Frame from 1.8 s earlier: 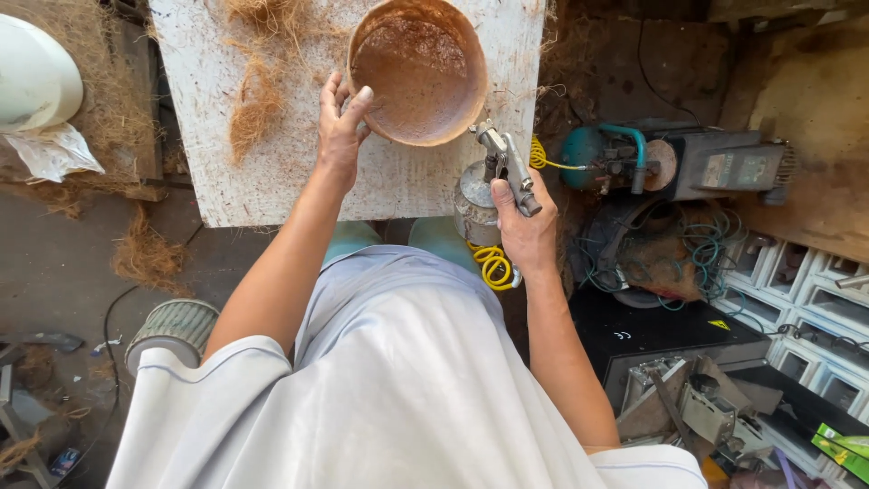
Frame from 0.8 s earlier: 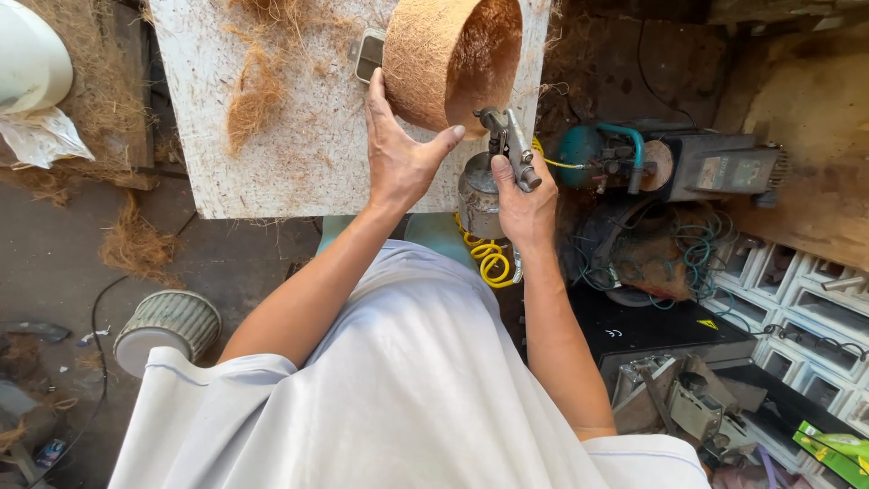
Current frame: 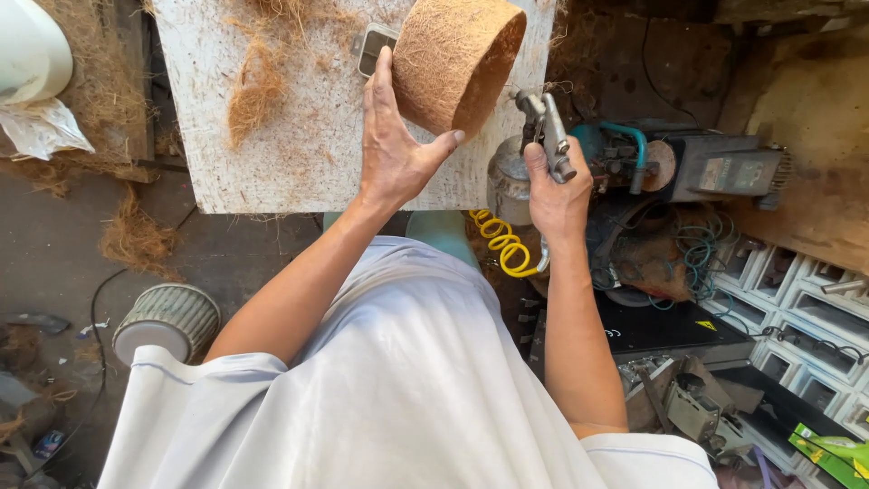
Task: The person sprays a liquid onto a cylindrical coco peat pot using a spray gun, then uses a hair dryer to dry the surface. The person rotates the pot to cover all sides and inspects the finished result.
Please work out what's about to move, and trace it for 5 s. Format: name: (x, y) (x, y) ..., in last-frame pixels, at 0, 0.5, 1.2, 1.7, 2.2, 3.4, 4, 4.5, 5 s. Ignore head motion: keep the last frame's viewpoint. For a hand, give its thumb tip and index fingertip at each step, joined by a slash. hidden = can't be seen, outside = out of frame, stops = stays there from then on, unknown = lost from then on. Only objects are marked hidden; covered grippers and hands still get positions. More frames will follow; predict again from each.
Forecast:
brown coco fiber pot: (458, 65) (453, 68) (440, 64) (439, 43) (434, 13) (412, 47) (398, 70) (409, 69) (431, 74)
metal spray gun with canister: (531, 159) (504, 206) (530, 131) (512, 172) (526, 188) (535, 192) (516, 186) (503, 175) (508, 163)
yellow coiled air hose: (504, 244) (520, 284) (530, 232) (541, 249) (532, 263) (499, 267) (495, 264) (503, 263) (503, 249)
left hand: (464, 130)/(380, 52) (453, 135)/(375, 55) (422, 92)/(363, 28) (420, 98)/outside (414, 104)/outside (391, 130)/(427, 113) (349, 90)/(327, 78) (387, 104)/(349, 78) (378, 93)/(365, 87)
right hand: (531, 146)/(539, 155) (508, 205)/(513, 206) (536, 120)/(544, 127) (507, 175)/(517, 161) (526, 205)/(535, 188) (540, 187)/(533, 188) (520, 177)/(515, 184) (505, 163)/(505, 181) (510, 148)/(508, 163)

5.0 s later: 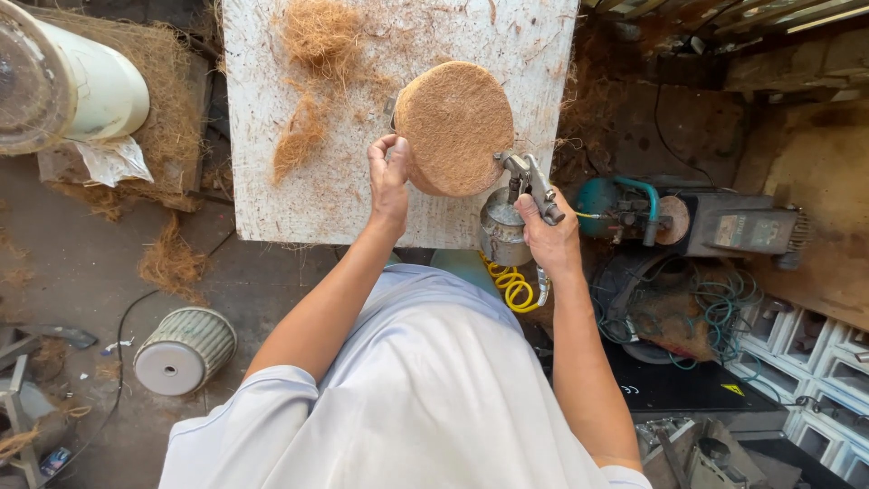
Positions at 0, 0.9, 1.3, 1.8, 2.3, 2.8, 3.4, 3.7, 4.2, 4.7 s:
brown coco fiber pot: (452, 128) (485, 127) (484, 128) (484, 129) (485, 129) (484, 129) (482, 130) (482, 129) (472, 133) (473, 112)
metal spray gun with canister: (517, 206) (551, 240) (551, 239) (553, 235) (551, 248) (554, 241) (552, 245) (560, 234) stops
yellow coiled air hose: (511, 285) (554, 313) (554, 315) (557, 311) (560, 322) (566, 314) (567, 316) (567, 308) stops
left hand: (405, 142)/(393, 137) (449, 144)/(442, 134) (447, 142)/(439, 131) (448, 144)/(442, 133) (450, 142)/(445, 129) (447, 136)/(444, 125) (444, 130)/(443, 120) (447, 134)/(449, 114) (440, 129)/(439, 109) (441, 114)/(438, 97)
right hand: (519, 193)/(518, 207) (555, 255)/(559, 236) (554, 253)/(560, 235) (556, 249)/(562, 229) (554, 256)/(560, 239) (558, 253)/(563, 232) (553, 254)/(559, 233) (563, 249)/(568, 226) stops

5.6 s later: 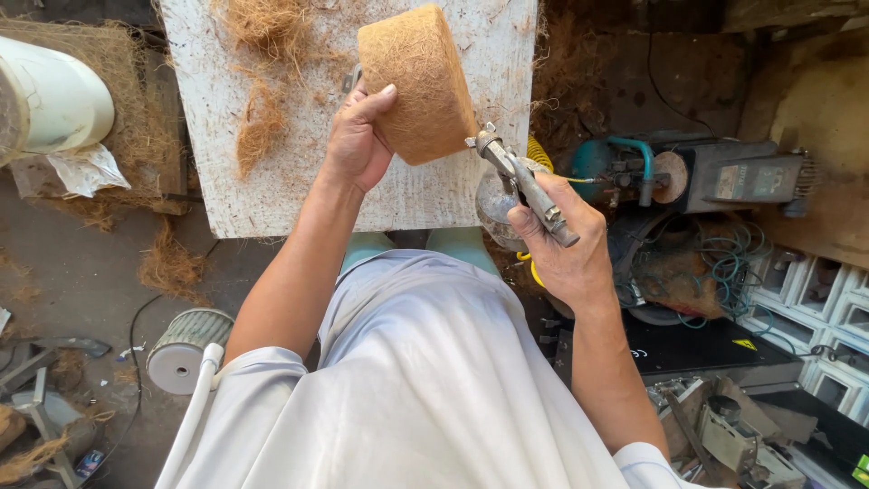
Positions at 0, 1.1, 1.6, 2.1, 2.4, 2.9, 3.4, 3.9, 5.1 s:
brown coco fiber pot: (417, 84) (402, 67) (401, 71) (400, 54) (395, 58) (379, 37) (359, 28) (359, 8) (446, 10)
metal spray gun with canister: (513, 193) (509, 177) (509, 175) (502, 165) (495, 153) (493, 144) (485, 121) (501, 102) (548, 98)
yellow coiled air hose: (534, 269) (534, 263) (535, 263) (528, 258) (519, 249) (526, 244) (526, 232) (538, 224) (573, 191)
left hand: (393, 92)/(388, 66) (386, 79)/(389, 55) (384, 73)/(374, 66) (387, 66)/(384, 45) (376, 49)/(344, 42) (355, 24)/(344, 10) (334, 15)/(324, 7) (343, 14)/(340, 12) (433, 14)/outside
right hand: (515, 209)/(522, 178) (515, 187)/(519, 171) (514, 181)/(519, 164) (506, 170)/(512, 159) (500, 162)/(505, 144) (501, 154)/(501, 137) (497, 128)/(500, 122) (530, 95)/(531, 92) (600, 79)/(595, 68)

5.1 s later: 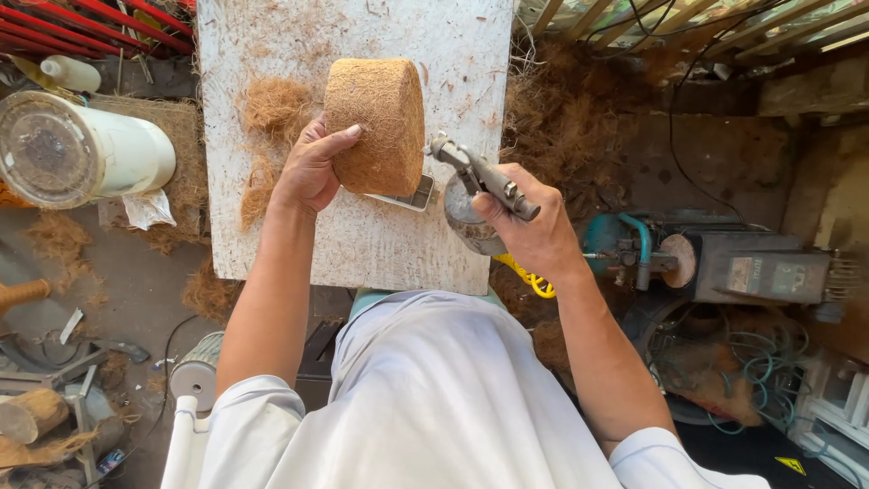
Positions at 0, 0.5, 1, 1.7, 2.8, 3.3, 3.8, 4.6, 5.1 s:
brown coco fiber pot: (373, 126) (376, 128) (359, 129) (319, 192) (382, 153) (363, 167) (361, 160) (341, 156) (306, 164)
metal spray gun with canister: (479, 194) (494, 183) (552, 38) outside outside outside outside outside hidden
black hair dryer: hidden hidden hidden outside outside hidden hidden (365, 154) (326, 186)
yellow coiled air hose: (530, 274) (538, 265) (538, 210) (513, 33) outside stops
left hand: (360, 130)/(356, 110) (363, 136)/(361, 106) (354, 139)/(355, 116) (273, 208)/(296, 174) (329, 161)/(355, 130) (316, 170)/(346, 143) (319, 167)/(341, 140) (298, 149)/(331, 130) (290, 160)/(306, 139)
right hand: (472, 194)/(481, 182) (486, 179)/(492, 167) (546, 24)/(552, 29) outside outside unknown

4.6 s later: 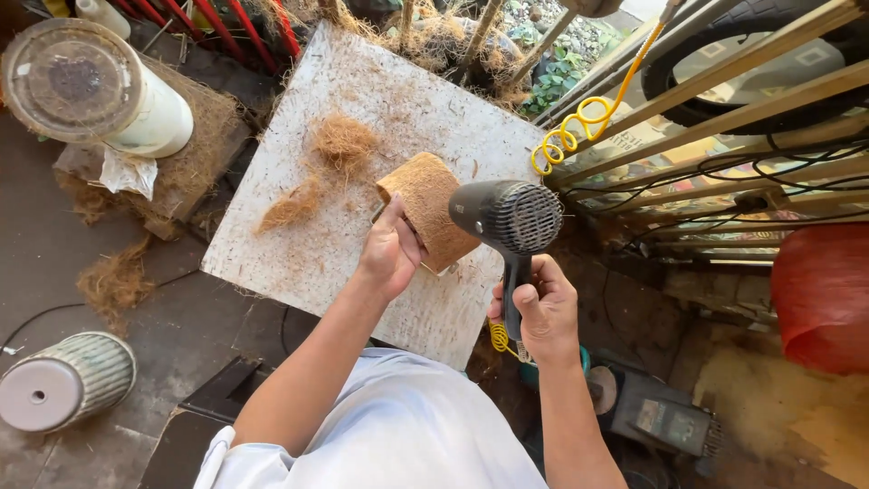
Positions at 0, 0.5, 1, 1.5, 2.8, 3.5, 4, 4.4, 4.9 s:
brown coco fiber pot: (428, 211) (392, 205) (373, 216) (386, 217) (376, 230) (374, 225) (370, 223) (374, 209) (369, 221)
black hair dryer: (511, 224) (471, 236) (458, 261) (462, 257) (473, 219) (454, 208) (500, 210) (502, 256) (478, 248)
left hand: (397, 192)/(427, 188) (382, 197)/(401, 186) (349, 193)/(389, 188) (354, 196)/(388, 186) (344, 219)/(355, 209) (334, 218)/(345, 204) (327, 213)/(341, 197) (327, 191)/(347, 180) (337, 190)/(376, 189)
right hand: (524, 287)/(511, 273) (487, 282)/(477, 283) (473, 311)/(464, 311) (480, 309)/(470, 312) (498, 269)/(476, 270) (481, 252)/(463, 256) (519, 250)/(498, 258) (520, 292)/(498, 297) (495, 293)/(475, 294)

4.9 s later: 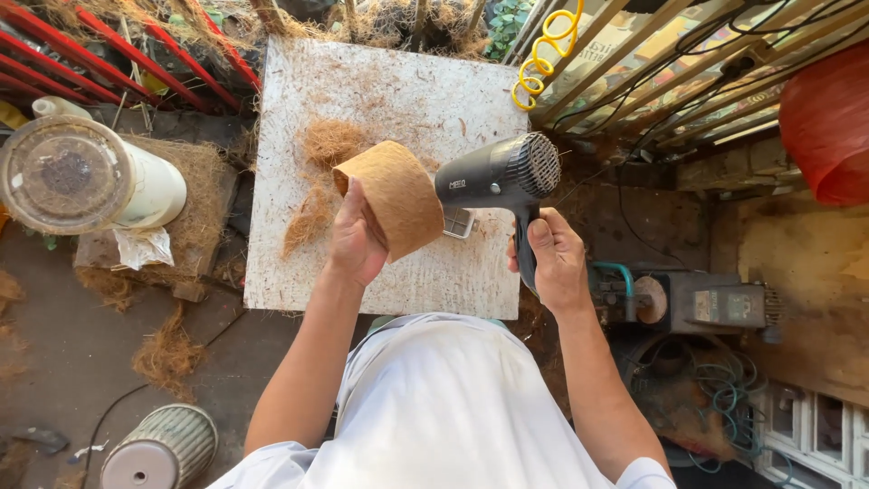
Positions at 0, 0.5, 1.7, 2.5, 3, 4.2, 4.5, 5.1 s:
brown coco fiber pot: (390, 200) (384, 186) (405, 198) (401, 199) (402, 208) (393, 210) (393, 213) (394, 221)
black hair dryer: (505, 179) (482, 183) (473, 173) (496, 157) (472, 174) (485, 144) (467, 167) (478, 168)
left hand: (352, 180)/(385, 168) (335, 180)/(387, 161) (340, 189)/(397, 172) (341, 187)/(399, 174) (393, 200)/(404, 194) (386, 223)/(390, 206) (393, 244)/(392, 219) (351, 221)/(358, 205)
right hand: (533, 219)/(513, 230) (510, 225)/(498, 228) (500, 220)/(495, 224) (526, 200)/(512, 210) (506, 210)/(499, 217) (517, 181)/(505, 196) (508, 194)/(498, 209) (517, 197)/(499, 212)

